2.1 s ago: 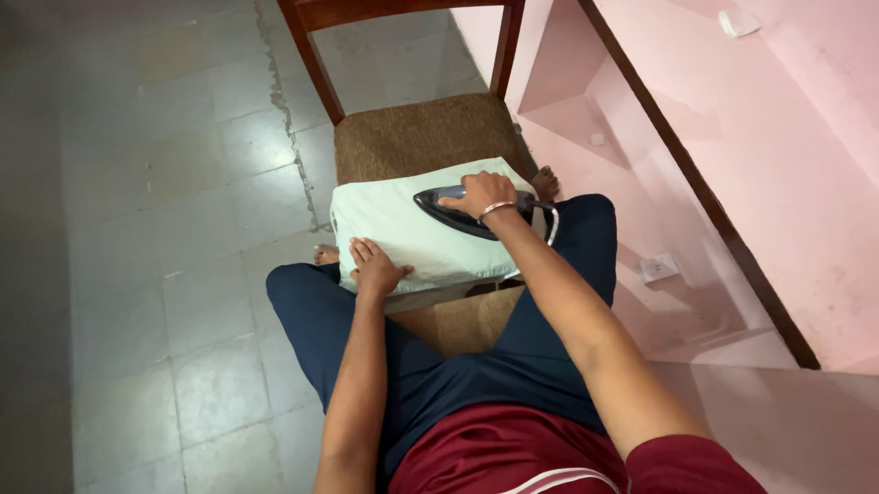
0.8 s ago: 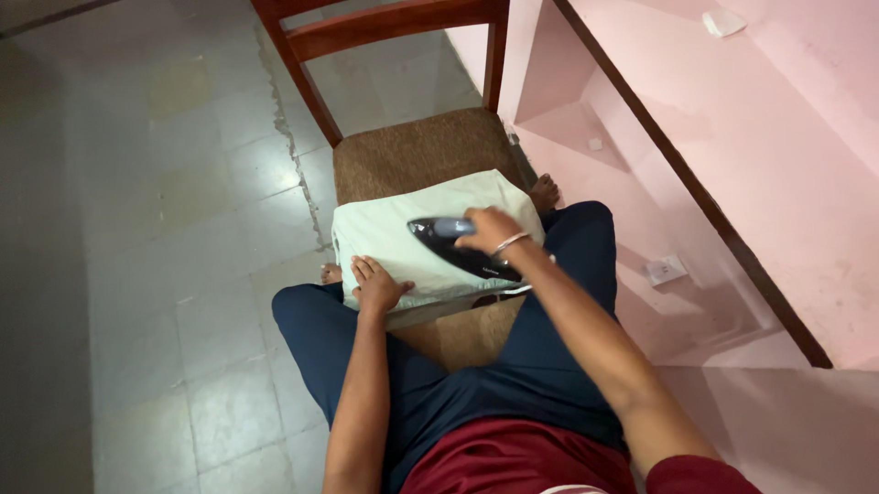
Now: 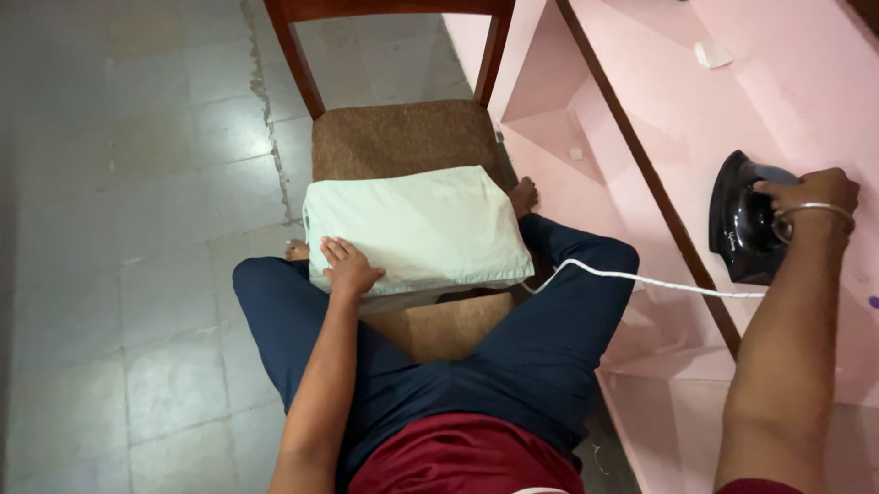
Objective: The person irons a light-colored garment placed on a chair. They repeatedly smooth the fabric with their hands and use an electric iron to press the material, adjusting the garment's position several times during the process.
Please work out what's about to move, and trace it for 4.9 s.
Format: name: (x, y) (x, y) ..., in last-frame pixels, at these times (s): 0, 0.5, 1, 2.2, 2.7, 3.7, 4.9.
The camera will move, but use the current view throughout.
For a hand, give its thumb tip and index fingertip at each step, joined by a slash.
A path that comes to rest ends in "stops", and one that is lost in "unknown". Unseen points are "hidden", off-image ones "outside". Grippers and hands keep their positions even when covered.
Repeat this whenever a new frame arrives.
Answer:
black electric iron: (753, 220) (752, 223) (714, 244) stops
pale mint-green shirt: (416, 231) (416, 231) (416, 231) (405, 228) (398, 210) (465, 165) (400, 214)
left hand: (385, 271)/(335, 238) (384, 272)/(333, 238) (378, 267)/(334, 238) (304, 197)/(306, 189) (294, 180)/(296, 175) (371, 179)/(361, 172) (276, 245)/(248, 262)
right hand: (759, 188)/(782, 202) (747, 189)/(769, 203) (737, 190)/(756, 184) (473, 186)/(484, 180) (492, 181)/(496, 179) (621, 122)/(624, 114) (500, 210)/(517, 208)

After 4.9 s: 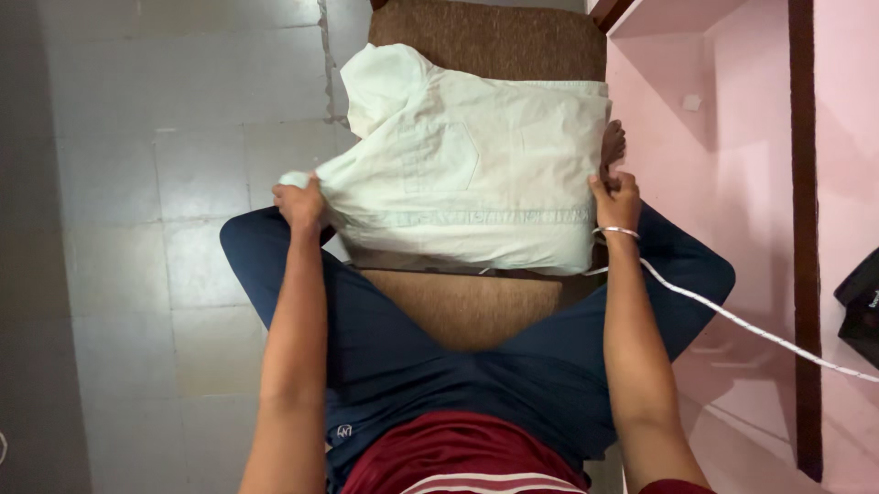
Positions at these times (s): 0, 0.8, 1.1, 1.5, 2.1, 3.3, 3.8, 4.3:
pale mint-green shirt: (467, 172) (452, 164) (455, 166) (450, 163) (472, 208) (447, 175) (451, 179) (451, 181)
left hand: (312, 171)/(279, 184) (298, 138)/(302, 148) (321, 135)/(317, 151) (327, 125)/(327, 121) (426, 276)/(425, 266) (329, 149)/(327, 132) (332, 142)/(322, 131) (325, 160)/(316, 150)
right hand: (590, 177)/(610, 176) (451, 74)/(454, 70) (448, 85)/(456, 72) (387, 77)/(413, 71) (493, 202)/(497, 187) unknown

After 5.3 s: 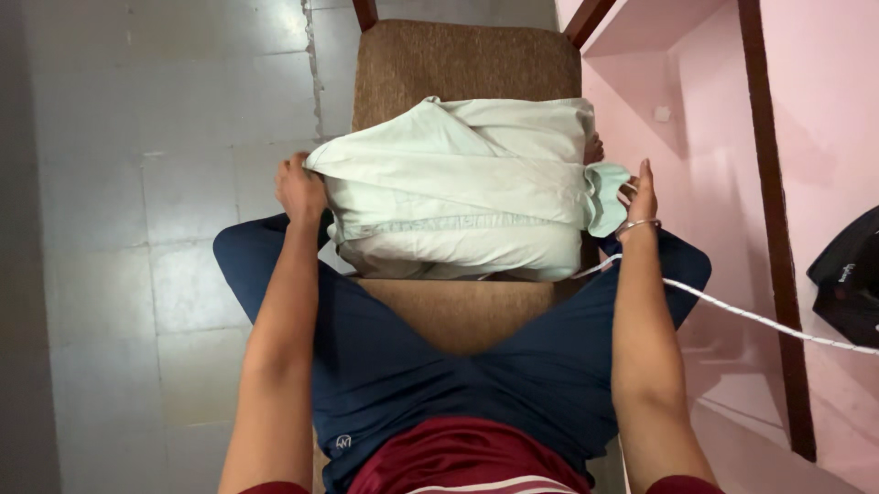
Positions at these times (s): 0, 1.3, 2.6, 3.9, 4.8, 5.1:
left hand: (314, 167)/(308, 149) (350, 143)/(342, 139) (433, 90)/(422, 91) (434, 98)/(411, 82) (382, 240)/(382, 235) (372, 250)/(381, 238)
right hand: (637, 161)/(620, 172) (444, 114)/(434, 98) (580, 113)/(581, 104) (536, 122)/(543, 111) (519, 262)/(520, 250) (482, 247)/(478, 232)

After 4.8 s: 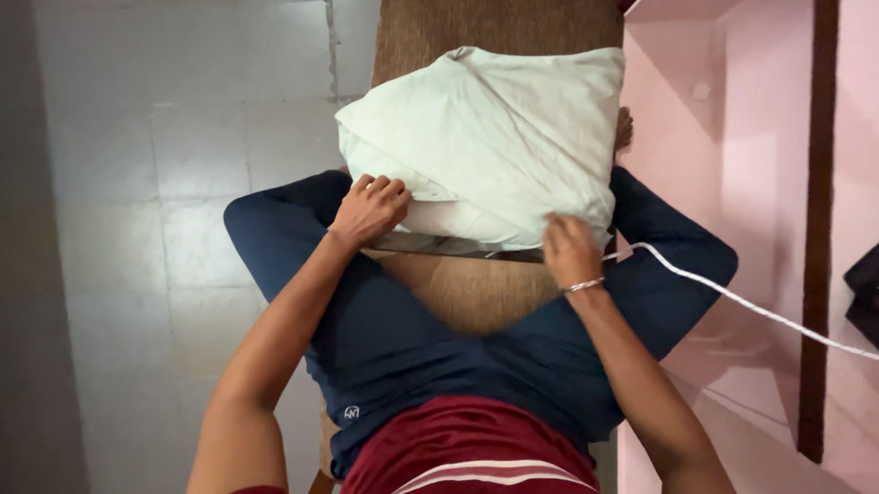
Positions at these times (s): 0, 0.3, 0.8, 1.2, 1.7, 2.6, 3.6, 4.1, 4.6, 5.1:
pale mint-green shirt: (483, 148) (487, 149) (488, 153) (486, 152) (481, 140) (480, 143) (480, 143) (489, 145) (486, 132) (491, 132)
left hand: (400, 203)/(400, 199) (389, 214)/(399, 202) (390, 221)/(390, 212) (401, 206)/(384, 206) (360, 95)/(353, 95) (470, 133)/(461, 78) (529, 94)/(516, 33) (481, 45)/(467, 33) (491, 78)/(512, 52) (519, 113)/(524, 71)
right hand: (543, 230)/(544, 218) (504, 213)/(501, 198) (483, 219)/(482, 209) (510, 181)/(523, 160) (475, 55)/(470, 37) (524, 112)/(543, 71) (581, 53)/(614, 31) (551, 45)/(558, 41) (548, 89)/(569, 55) (527, 235)/(535, 236)

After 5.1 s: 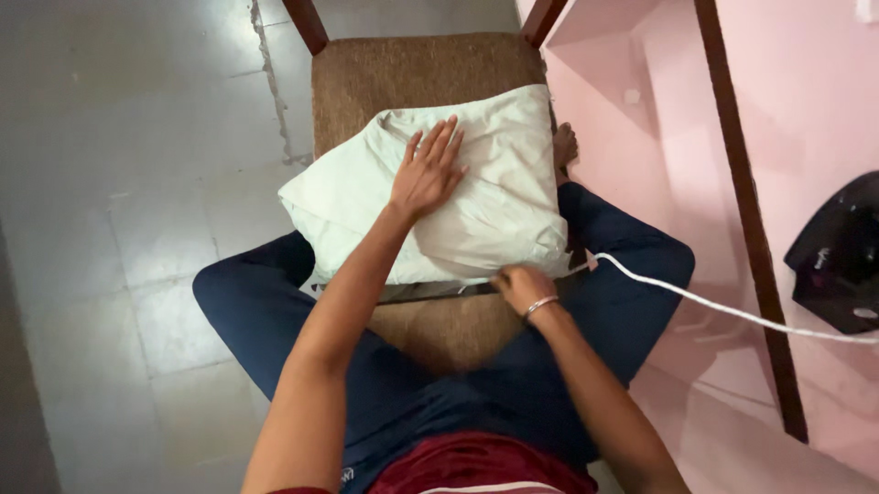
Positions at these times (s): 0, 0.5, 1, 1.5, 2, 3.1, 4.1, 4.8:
left hand: (462, 171)/(459, 133) (420, 253)/(412, 219) (414, 254)/(406, 230) (390, 235)/(385, 213) (364, 266)/(358, 261) (339, 149)/(323, 137) (368, 161)/(368, 147) (400, 219)/(381, 157)
right hand: (492, 280)/(501, 278) (536, 254)/(537, 247) (510, 257)/(514, 247) (509, 204)/(515, 189) (553, 220)/(554, 215) (534, 109)/(551, 85) (489, 199)/(516, 170) (620, 217)/(607, 207)

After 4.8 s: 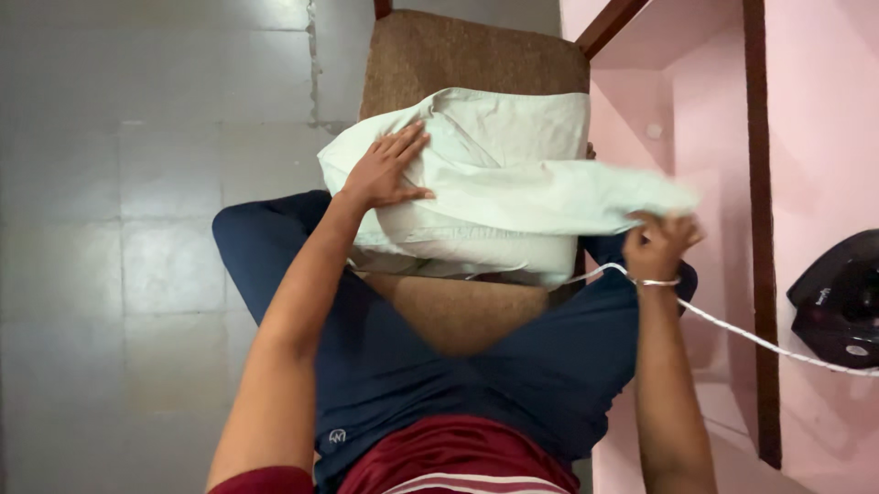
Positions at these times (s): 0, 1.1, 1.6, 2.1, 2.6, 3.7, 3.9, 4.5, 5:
black electric iron: (841, 302) (841, 302) (841, 302) (841, 302) (841, 302) (841, 302) (841, 302) (878, 277) (714, 225)
pale mint-green shirt: (470, 185) (446, 186) (447, 185) (470, 182) (480, 182) stops
left hand: (432, 194)/(425, 132) (332, 155)/(329, 150) (366, 153)/(374, 132) (474, 177)/(469, 122) (474, 183)/(464, 125) (453, 163)/(435, 112) (441, 171)/(415, 126) (423, 191)/(386, 158) (478, 210)/(482, 184)
right hand: (636, 230)/(626, 219) (427, 76)/(438, 78) (552, 93)/(552, 99) (586, 189)/(592, 183) (574, 184)/(585, 175) (510, 203)/(543, 165) (571, 193)/(623, 155) outside (729, 207)/(744, 192)

